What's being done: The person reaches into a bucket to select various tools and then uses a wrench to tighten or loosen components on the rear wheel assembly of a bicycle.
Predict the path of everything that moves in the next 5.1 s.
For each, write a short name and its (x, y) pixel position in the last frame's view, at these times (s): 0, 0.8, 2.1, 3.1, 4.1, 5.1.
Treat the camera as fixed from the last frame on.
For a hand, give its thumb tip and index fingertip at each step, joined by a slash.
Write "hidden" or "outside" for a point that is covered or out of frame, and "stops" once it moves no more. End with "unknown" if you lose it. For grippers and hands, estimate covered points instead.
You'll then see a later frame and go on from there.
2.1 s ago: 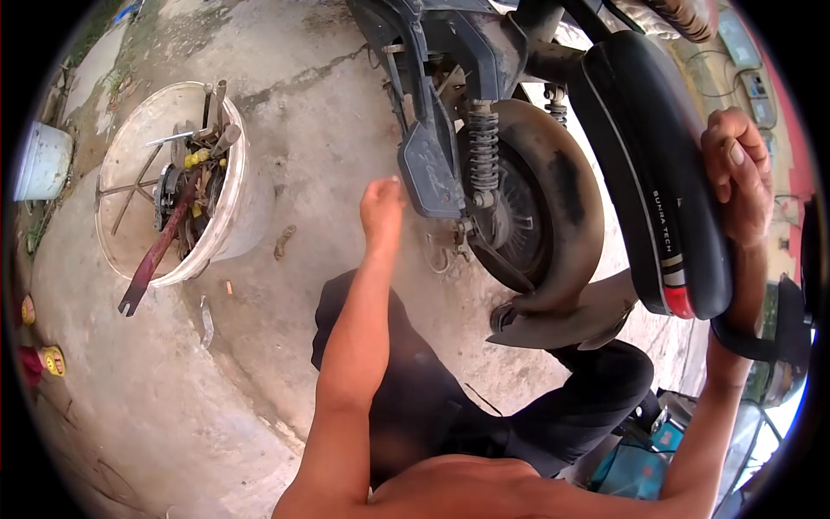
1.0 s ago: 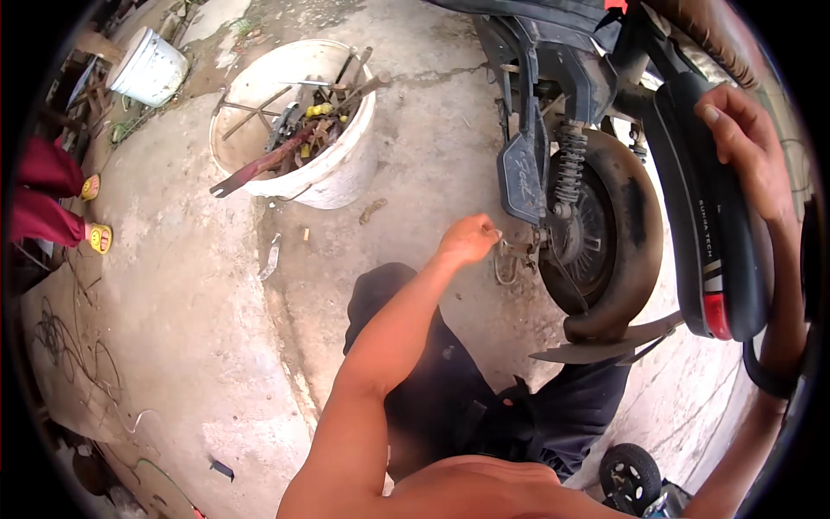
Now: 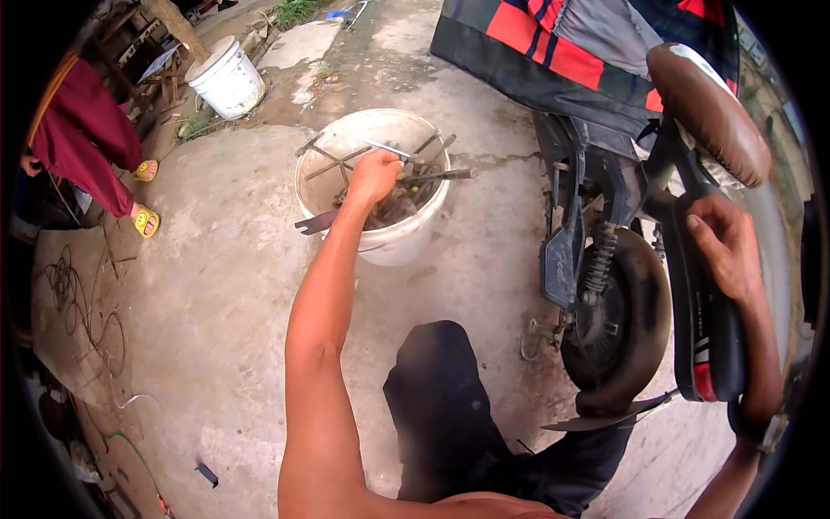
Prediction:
long gray steel wrench: hidden (366, 147) hidden (518, 341) (524, 361) (515, 336)
left hand: (398, 166)/(395, 160) (376, 148)/(373, 148) (431, 317)/(441, 326) (529, 365)/(523, 369) (538, 379)/(537, 376) (537, 367)/(537, 360)
right hand: (696, 221)/(702, 227) (691, 210)/(693, 216) (694, 232)/(691, 228) (694, 220)/(694, 217) (695, 226)/(690, 215) (682, 219)/(686, 217)

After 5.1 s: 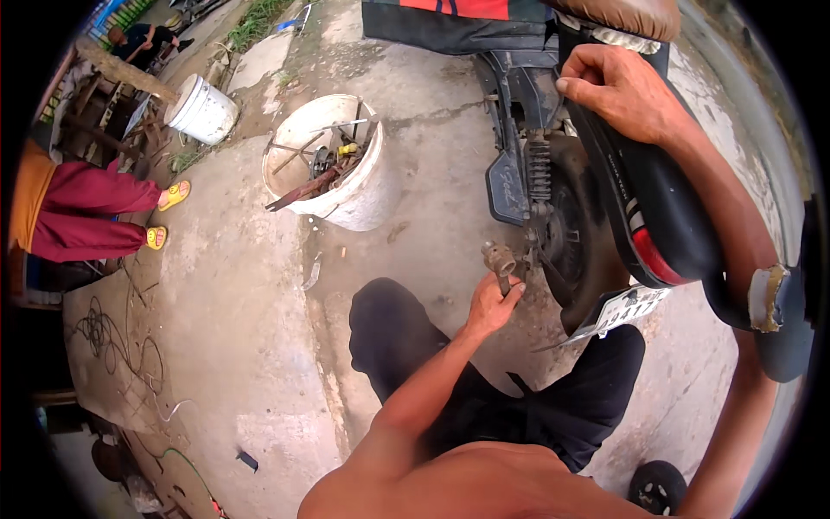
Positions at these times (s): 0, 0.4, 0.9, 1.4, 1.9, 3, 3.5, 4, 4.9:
long gray steel wrench: (501, 267) (461, 237) (418, 247) stops
red forked pry bar: (305, 191) (305, 191) (305, 191) (305, 191) (305, 191) (305, 191) (305, 191) (303, 182) (294, 304)
slim steel wrench: hidden hidden hidden hidden (310, 119) (297, 179) (318, 228) (341, 275) hidden
left hand: (519, 291)/(518, 285) (463, 251)/(452, 248) (325, 168)/(326, 168) (347, 146)/(345, 146) (314, 132)/(312, 132) (301, 142)/(299, 157) (321, 211)/(305, 201) (292, 195)/(291, 184) (354, 195)/(342, 196)
right hand: (565, 85)/(582, 86) (582, 87)/(594, 89) (589, 89)/(601, 92) (591, 85)/(602, 93) (577, 78)/(592, 89) (574, 79)/(588, 85) (581, 85)/(596, 87) (582, 78)/(596, 86) (596, 71)/(602, 77)

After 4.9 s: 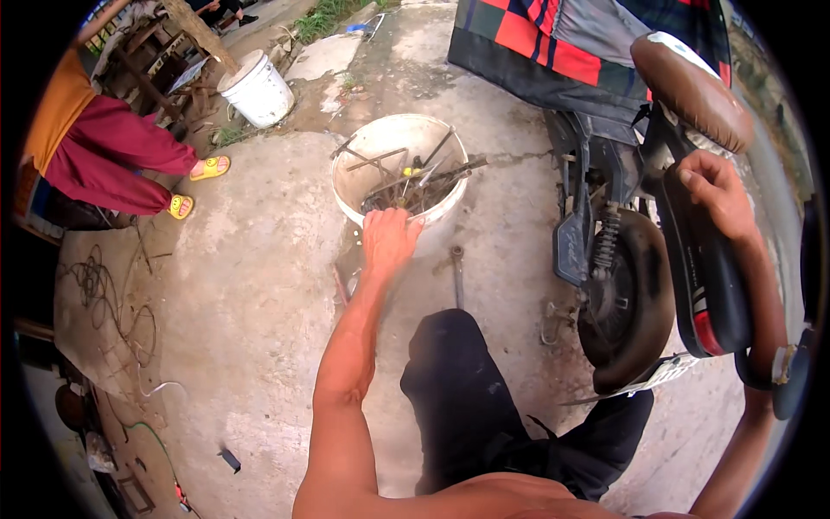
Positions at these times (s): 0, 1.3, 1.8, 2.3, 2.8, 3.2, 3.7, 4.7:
white plastic tool bucket: (399, 179) (410, 224) (402, 253) (398, 259) (398, 260) (404, 253) stops
bunch of T-handle wrenches and red screwdriver: (396, 169) (396, 169) (396, 169) (416, 273) (415, 278) (382, 323) (320, 382) (364, 388)
left hand: (421, 224)/(407, 222) (425, 310)/(421, 296) (425, 337)/(421, 322) (420, 261)/(399, 264) (425, 253)/(422, 257) (393, 297)/(395, 289) (332, 384)/(326, 371) (387, 277)/(374, 260)
right hand: (684, 174)/(685, 179) (511, 242)/(517, 222) (465, 227)/(468, 194) (456, 244)/(468, 206) (451, 243)/(467, 212) (467, 230)/(478, 207) (458, 235)/(475, 204) (459, 237)/(477, 204)

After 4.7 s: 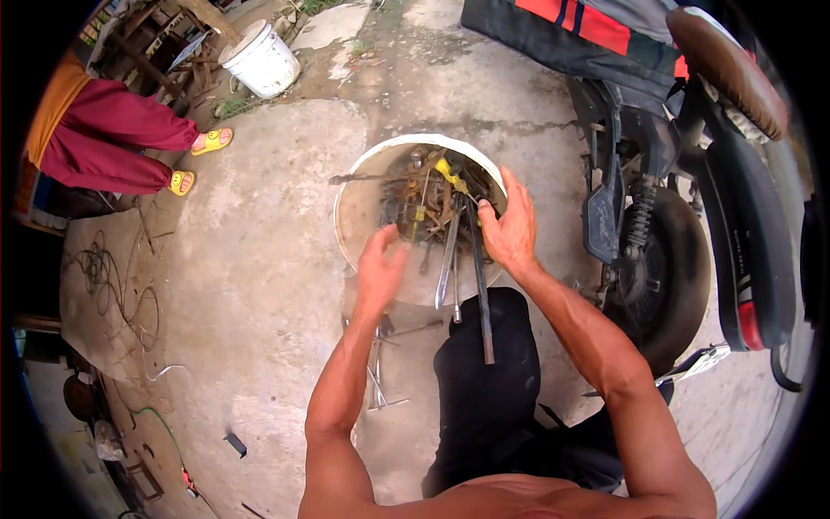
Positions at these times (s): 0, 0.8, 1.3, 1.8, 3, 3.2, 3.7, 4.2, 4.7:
white plastic tool bucket: (420, 218) (429, 221) (423, 216) (429, 214) (455, 140) stops
rusty scissors and socket wrench bunch: (367, 179) (386, 183) (369, 253) (362, 382) stops
large rusty open-end wrench: hidden hidden hidden hidden (442, 229) (490, 259) (552, 335) (594, 310) (599, 355)
left hand: (405, 248)/(391, 229) (433, 187)/(410, 173) (383, 231)/(388, 238) (359, 298)/(347, 284) (353, 179)/(360, 179) (454, 217)/(461, 213) (564, 317)/(563, 333) (599, 312)/(592, 317) (614, 327)/(616, 343)
right hand: (487, 204)/(507, 168) (497, 211)/(515, 175) (499, 206)/(511, 171) (499, 207)/(519, 171) (518, 191)/(504, 187) (513, 306)/(512, 327) (687, 450)/(683, 427) unknown

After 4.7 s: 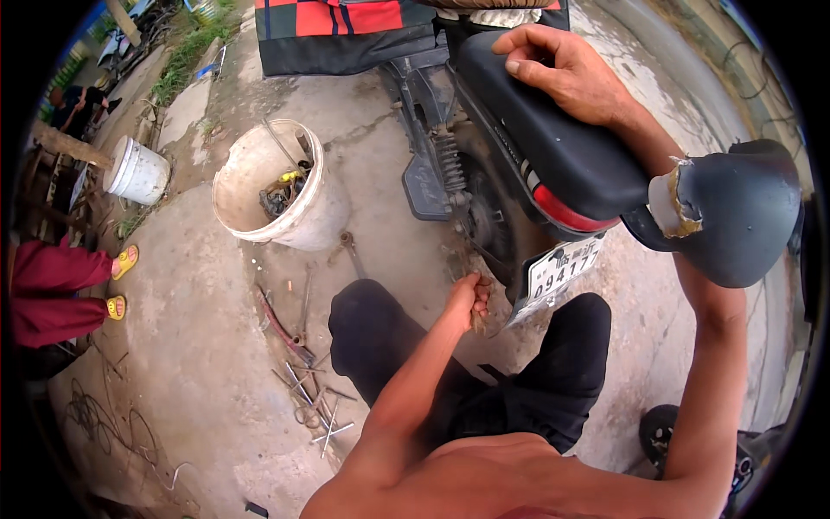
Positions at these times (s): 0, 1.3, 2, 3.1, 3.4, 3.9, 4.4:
large rusty open-end wrench: (476, 304) (461, 309) (438, 284) (444, 262) (446, 261) (467, 275) (455, 289)
left hand: (477, 272)/(488, 285) (458, 326)/(467, 296) (446, 313)/(434, 286) (444, 302)/(439, 273) (444, 299)/(439, 269) (467, 288)/(482, 309) (458, 295)/(457, 316)
right hand: (515, 66)/(501, 54) (493, 70)/(477, 58) (503, 70)/(487, 58) (499, 68)/(484, 56) (498, 69)/(486, 59) (484, 75)/(475, 59) (494, 83)/(483, 66)

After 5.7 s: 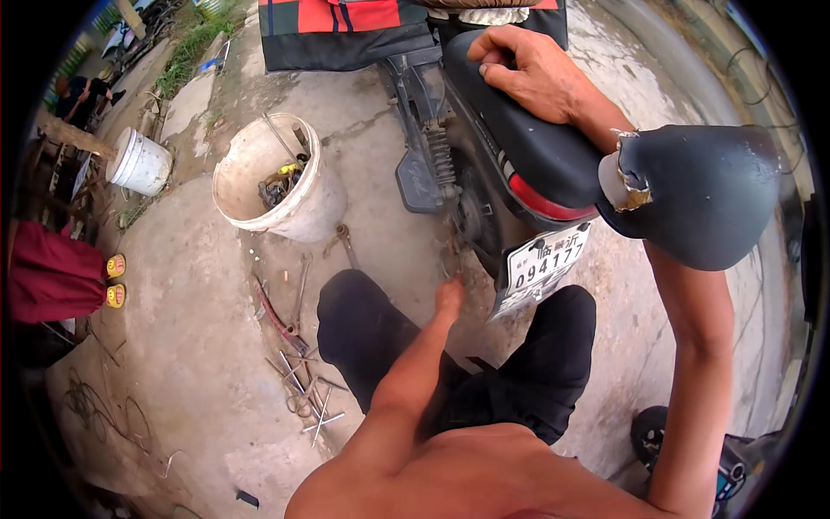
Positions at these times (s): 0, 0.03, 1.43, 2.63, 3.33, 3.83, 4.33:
left hand: (466, 281)/(459, 283) (466, 280)/(460, 284) (465, 275)/(462, 284) (446, 273)/(451, 285) (448, 282)/(448, 295) (456, 273)/(454, 280) (463, 272)/(463, 280)
right hand: (489, 68)/(483, 55) (493, 69)/(487, 57) (508, 82)/(506, 71) (479, 69)/(481, 63) (501, 86)/(501, 81) (502, 88)/(505, 81) (505, 81)/(510, 76)

